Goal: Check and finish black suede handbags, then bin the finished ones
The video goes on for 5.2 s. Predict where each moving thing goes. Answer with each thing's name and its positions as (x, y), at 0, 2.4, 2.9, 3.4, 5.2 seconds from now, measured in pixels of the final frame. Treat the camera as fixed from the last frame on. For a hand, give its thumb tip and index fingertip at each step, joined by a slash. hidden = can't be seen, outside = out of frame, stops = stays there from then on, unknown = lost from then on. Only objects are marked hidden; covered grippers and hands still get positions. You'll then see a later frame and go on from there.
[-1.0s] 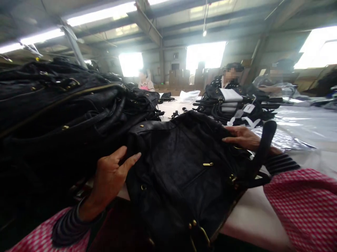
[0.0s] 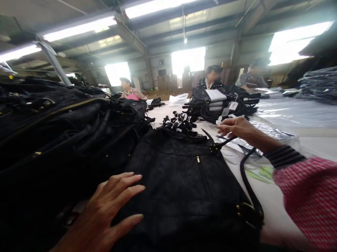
black suede handbag with gold buckles: (179, 189) (181, 185) (194, 165) (193, 151) (167, 155)
left hand: (134, 212)/(141, 190) (116, 202)/(136, 204) (196, 142)/(197, 139) (201, 139)/(203, 132) (195, 156)/(196, 153)
right hand: (216, 126)/(219, 130) (247, 201)/(227, 183) unknown

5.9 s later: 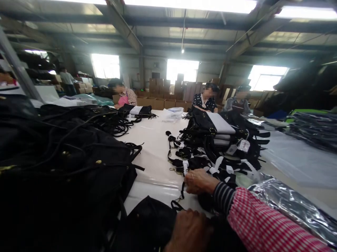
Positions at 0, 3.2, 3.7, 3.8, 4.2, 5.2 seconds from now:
black suede handbag with gold buckles: (161, 228) hidden hidden hidden (180, 208) outside
rolled black strap: (171, 137) (193, 154) (193, 150) (193, 152) (191, 151) hidden
right hand: (190, 187)/(189, 186) (198, 159)/(196, 159) (195, 156)/(195, 150) (196, 157)/(194, 152) (197, 155)/(194, 152) outside

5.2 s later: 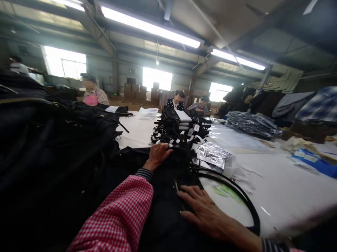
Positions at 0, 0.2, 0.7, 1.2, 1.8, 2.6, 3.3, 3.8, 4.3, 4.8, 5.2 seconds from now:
black suede handbag with gold buckles: (163, 196) (160, 204) (153, 202) (157, 205) (158, 220) (161, 241) (161, 234) (149, 232) (148, 234) stops
left hand: (173, 149)/(168, 150) (166, 148)/(160, 148) (155, 152)/(149, 153) (181, 172)/(177, 163) (161, 176)/(157, 172) (158, 176)/(151, 167) (135, 178)/(132, 179) (136, 170)/(134, 173) (136, 174)/(134, 178) stops
right hand: (182, 206)/(177, 188) (177, 213)/(172, 192) (166, 209)/(163, 188) (166, 207)/(164, 192) (171, 204)/(170, 199) (172, 205)/(170, 202) (211, 193)/(207, 194) (142, 176)/(143, 173) (144, 177)/(141, 182) (147, 177)/(145, 181) (145, 180)/(145, 183)

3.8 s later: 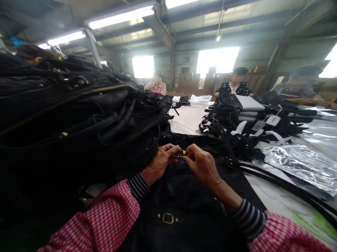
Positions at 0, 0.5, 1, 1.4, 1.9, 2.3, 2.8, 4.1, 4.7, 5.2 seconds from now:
left hand: (181, 147)/(179, 150) (180, 150)/(179, 154) (181, 151)/(179, 156) (180, 151)/(178, 155) (182, 157)/(179, 157) (181, 156)/(178, 156) (184, 158)/(183, 165) (184, 163)/(187, 163) (185, 164)/(189, 165) (186, 163)/(187, 166)
right hand: (185, 155)/(187, 153) (187, 156)/(184, 160) (190, 158)/(188, 160) (188, 159)/(188, 162) (188, 158)/(189, 152) (186, 161)/(186, 156) (188, 159)/(186, 161) (189, 158)/(188, 161) stops

